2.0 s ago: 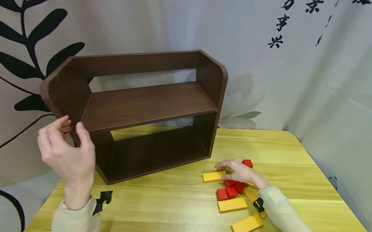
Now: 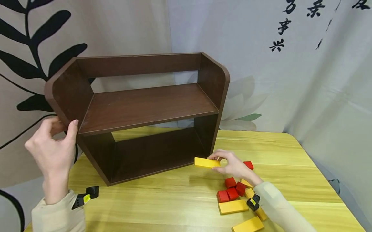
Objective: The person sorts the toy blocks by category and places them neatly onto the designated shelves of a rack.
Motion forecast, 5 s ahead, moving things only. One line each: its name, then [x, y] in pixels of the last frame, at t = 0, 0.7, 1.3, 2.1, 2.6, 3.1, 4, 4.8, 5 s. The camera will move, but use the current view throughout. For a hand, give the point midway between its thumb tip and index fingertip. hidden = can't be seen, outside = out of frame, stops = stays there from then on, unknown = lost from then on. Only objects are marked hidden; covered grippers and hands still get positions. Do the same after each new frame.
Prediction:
yellow rectangular block: [207, 163] [194, 136] [168, 118] [150, 116] [141, 118] [127, 115] [111, 113] stops
right hand: [206, 165] [194, 139] [169, 121] [152, 121] [142, 127] [124, 131] [110, 131] [170, 150] [184, 156]

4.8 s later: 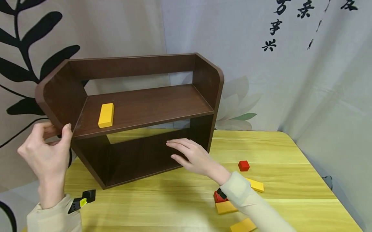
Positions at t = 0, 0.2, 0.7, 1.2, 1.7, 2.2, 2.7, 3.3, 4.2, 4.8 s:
yellow rectangular block: [226, 208] [226, 208] [226, 208] [226, 208] [229, 205] [228, 204] [227, 201] [216, 183] [186, 158] [173, 139]
left hand: [57, 125] [56, 125] [56, 124] [57, 124] [57, 124] [56, 123] [57, 124] [57, 124] [58, 131] [77, 152]
right hand: [166, 151] [180, 156] [210, 177] [229, 197] [230, 206] [229, 204] [227, 200] [216, 183] [189, 160] [177, 143]

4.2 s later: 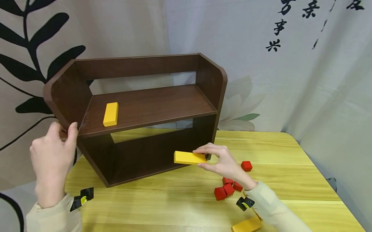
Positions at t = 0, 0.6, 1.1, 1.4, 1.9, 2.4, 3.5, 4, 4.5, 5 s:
yellow rectangular block: [190, 158] [177, 140] [163, 115] [155, 113] [150, 115] [144, 117] [132, 111] stops
left hand: [65, 130] [83, 150] [84, 151] [83, 151] [83, 150] [83, 150] [83, 150] [84, 154] [86, 157] [87, 157]
right hand: [192, 159] [181, 143] [166, 121] [157, 118] [148, 120] [143, 127] [129, 128] [138, 132] [170, 147] [208, 162]

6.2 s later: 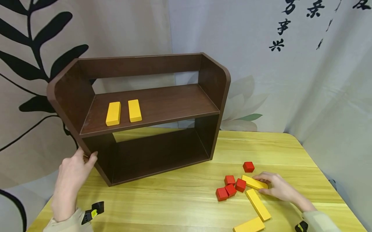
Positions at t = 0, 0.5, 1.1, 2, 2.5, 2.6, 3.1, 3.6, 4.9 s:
yellow rectangular block: [255, 183] [253, 179] [249, 167] [231, 150] [219, 140] [216, 138] [203, 128] [187, 116] [163, 112]
right hand: [251, 185] [251, 181] [247, 169] [229, 152] [219, 143] [216, 141] [204, 132] [187, 119] [166, 122]

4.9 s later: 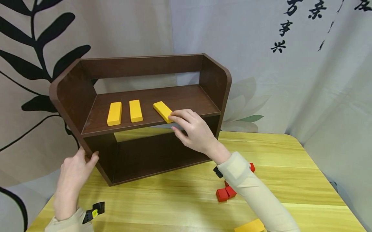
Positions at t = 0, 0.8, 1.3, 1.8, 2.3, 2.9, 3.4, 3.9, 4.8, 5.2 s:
yellow rectangular block: [164, 112] [154, 108] stops
yellow rectangular block: [259, 206] [259, 206] [259, 206] [259, 206] [259, 206] [259, 206] [261, 206] [255, 200] [253, 195] [252, 192]
right hand: [167, 123] [153, 126] [157, 127] [181, 142] [215, 160] [242, 178] [248, 192] [248, 188] [252, 192] [253, 189]

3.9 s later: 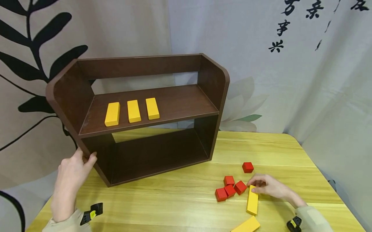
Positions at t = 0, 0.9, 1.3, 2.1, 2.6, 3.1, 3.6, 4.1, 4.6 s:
yellow rectangular block: [253, 200] [250, 195] [249, 192] [238, 174] [229, 159] [215, 141] [199, 123] [187, 117] [176, 113]
right hand: [246, 188] [251, 192] [251, 188] [240, 172] [233, 161] [221, 145] [204, 126] [190, 119] [179, 117]

